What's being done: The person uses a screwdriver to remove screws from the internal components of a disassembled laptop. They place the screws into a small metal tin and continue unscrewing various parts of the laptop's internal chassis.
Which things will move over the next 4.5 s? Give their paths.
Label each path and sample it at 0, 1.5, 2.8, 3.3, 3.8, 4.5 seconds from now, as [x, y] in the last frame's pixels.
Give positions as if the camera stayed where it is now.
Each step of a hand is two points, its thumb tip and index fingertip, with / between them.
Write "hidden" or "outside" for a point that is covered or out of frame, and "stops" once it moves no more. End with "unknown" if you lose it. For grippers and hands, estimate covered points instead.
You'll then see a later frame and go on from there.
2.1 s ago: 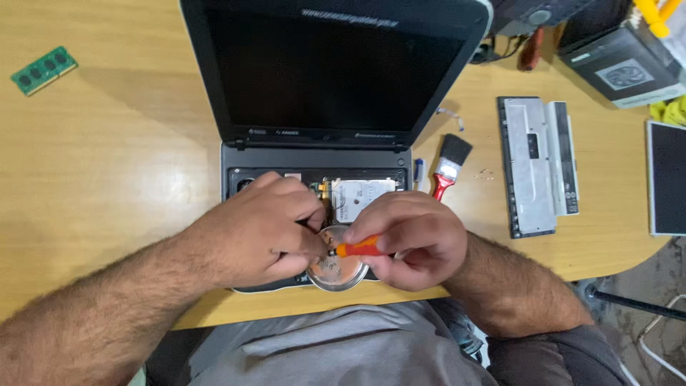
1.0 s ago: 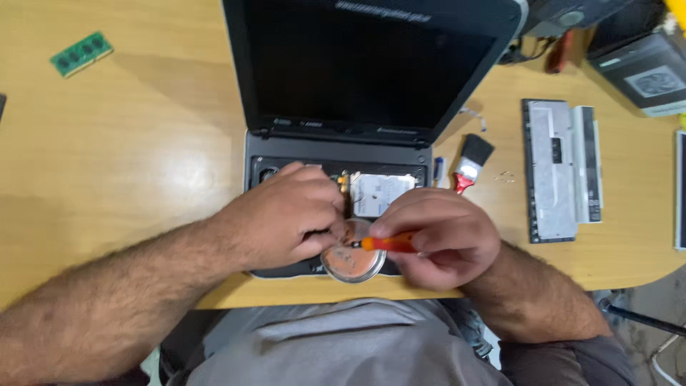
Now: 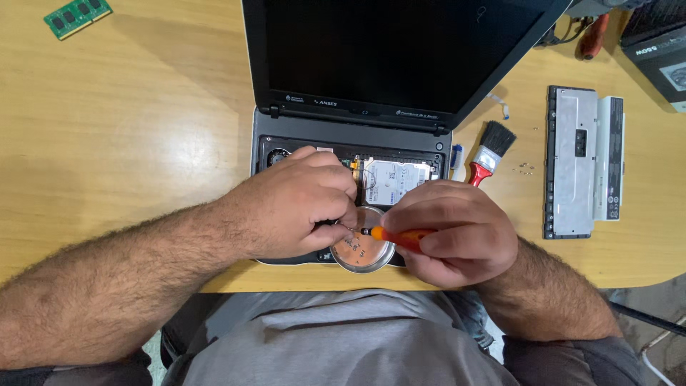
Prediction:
red and orange screwdriver: [401, 237] [483, 233] [366, 204] [360, 201] [356, 204] hidden
small round metal tin: [361, 239] [352, 228] [201, 117] stops
left hand: [351, 232]/[345, 227] [340, 276]/[377, 199] [211, 164]/[205, 77] [230, 134]/[226, 79] [266, 159]/[260, 124] [311, 197]/[304, 183]
right hand: [405, 254]/[427, 247] [478, 239]/[549, 241] [369, 218]/[380, 201] [364, 214]/[369, 196] [361, 216]/[361, 201] [324, 225]/[329, 204]

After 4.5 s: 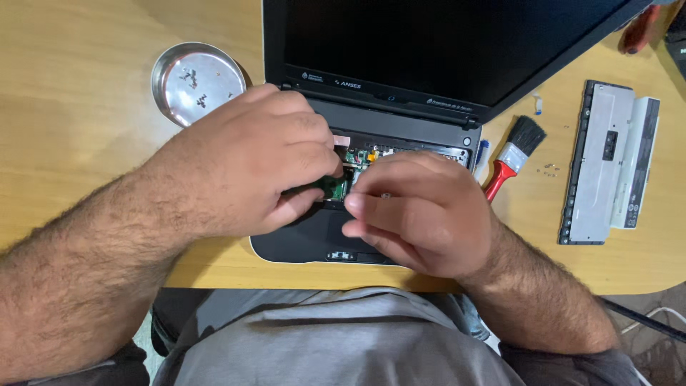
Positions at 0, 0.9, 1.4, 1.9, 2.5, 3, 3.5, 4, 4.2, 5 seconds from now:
red and orange screwdriver: hidden [360, 203] [360, 200] hidden hidden hidden hidden [369, 209] [374, 209] [367, 207]
left hand: [325, 192]/[320, 176] [329, 188]/[323, 177] [326, 189]/[323, 176] [317, 194]/[329, 180] [319, 194]/[333, 170] [320, 192]/[337, 169] [316, 186]/[338, 162] [318, 184]/[338, 162] [318, 189]/[326, 165] [320, 188]/[342, 163]
right hand: [344, 229]/[352, 207] [371, 225]/[367, 210] [366, 218]/[363, 211] [396, 226]/[350, 218] [366, 235]/[383, 214] [356, 235]/[379, 224] [361, 234]/[380, 215] [346, 234]/[372, 223] [369, 222]/[382, 224] [349, 236]/[373, 217]

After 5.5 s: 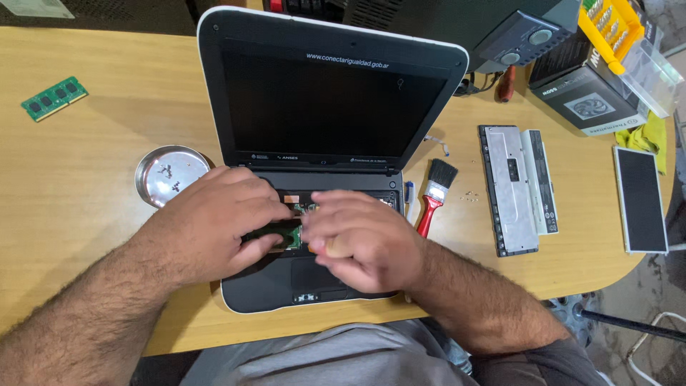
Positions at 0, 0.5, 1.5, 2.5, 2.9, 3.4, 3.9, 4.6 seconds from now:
red and orange screwdriver: [314, 249] [313, 245] hidden [310, 247] [308, 247] [313, 242] [325, 239] [346, 245]
left hand: [278, 242]/[289, 220] [278, 240]/[291, 219] [281, 241]/[294, 218] [279, 244]/[288, 218] [279, 240]/[289, 219] [278, 238]/[283, 217] [276, 235]/[284, 214] [307, 266]/[307, 244]
right hand: [314, 254]/[319, 254] [301, 264]/[320, 248] [300, 270]/[316, 256] [316, 259]/[324, 253] [310, 264]/[317, 252] [308, 267]/[322, 241] [334, 254]/[337, 241] [362, 260]/[380, 244]

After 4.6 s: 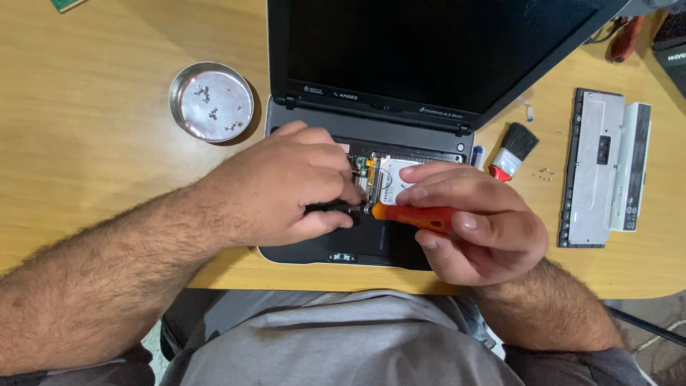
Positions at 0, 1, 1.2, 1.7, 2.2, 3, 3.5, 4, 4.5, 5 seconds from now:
red and orange screwdriver: [413, 216] [402, 223] [404, 225] [401, 232] [399, 231] [308, 218] [281, 199] [276, 200] stops
left hand: [350, 226]/[353, 202] [349, 219]/[345, 212] [350, 219]/[346, 214] [351, 216]/[347, 209] [355, 221]/[357, 206] [271, 86]/[265, 76] [297, 125]/[288, 92] [302, 128]/[289, 100] stops
right hand: [425, 235]/[464, 224] [410, 245]/[440, 230] [405, 253]/[446, 237] [392, 250]/[430, 243] [391, 248]/[428, 247] [315, 236]/[320, 228] [294, 213]/[291, 198] [284, 219]/[280, 203] [284, 219]/[281, 203] [279, 217]/[274, 204]

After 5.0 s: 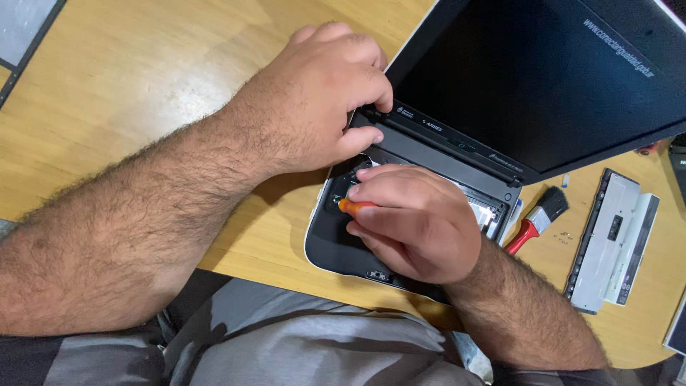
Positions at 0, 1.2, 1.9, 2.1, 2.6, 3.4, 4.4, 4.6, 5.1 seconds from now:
small round metal tin: [319, 99] [319, 99] [319, 99] [319, 99] [319, 99] [319, 99] [309, 99] [311, 96] [345, 133]
left hand: [379, 143]/[380, 113] [373, 136]/[377, 113] [373, 134]/[379, 113] [374, 133]/[380, 112] [374, 135]/[380, 112] [292, 141]/[321, 45] [275, 141]/[311, 67] [275, 138]/[319, 56] [294, 164]/[356, 89]
right hand: [351, 225]/[365, 214] [364, 238]/[363, 217] [365, 232]/[367, 220] [338, 236]/[366, 230] [378, 218]/[378, 227] [348, 233]/[370, 228] [364, 230]/[372, 230] [342, 231]/[353, 225] [345, 235]/[352, 228]

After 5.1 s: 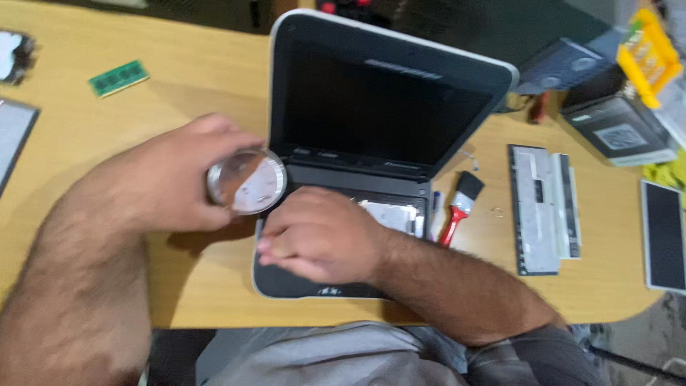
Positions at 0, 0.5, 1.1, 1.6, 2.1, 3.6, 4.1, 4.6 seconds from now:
red and orange screwdriver: hidden [275, 234] [369, 211] [375, 225] [386, 232] [400, 217] [409, 217] [407, 221]
small round metal tin: [248, 181] [259, 189] [304, 228] [317, 242] [320, 243] [343, 197] stops
left hand: [223, 217]/[260, 146] [250, 224]/[265, 170] [285, 259]/[318, 200] [319, 273]/[326, 229] [324, 240]/[322, 234] [338, 243]/[356, 179] [354, 240]/[345, 221] [349, 226]/[340, 227]
right hand: [262, 260]/[265, 252] [279, 240]/[284, 225] [386, 221]/[404, 199] [390, 238]/[411, 218] [400, 244]/[420, 230] [419, 227]/[441, 212] [433, 226]/[456, 215] [425, 232]/[454, 221]

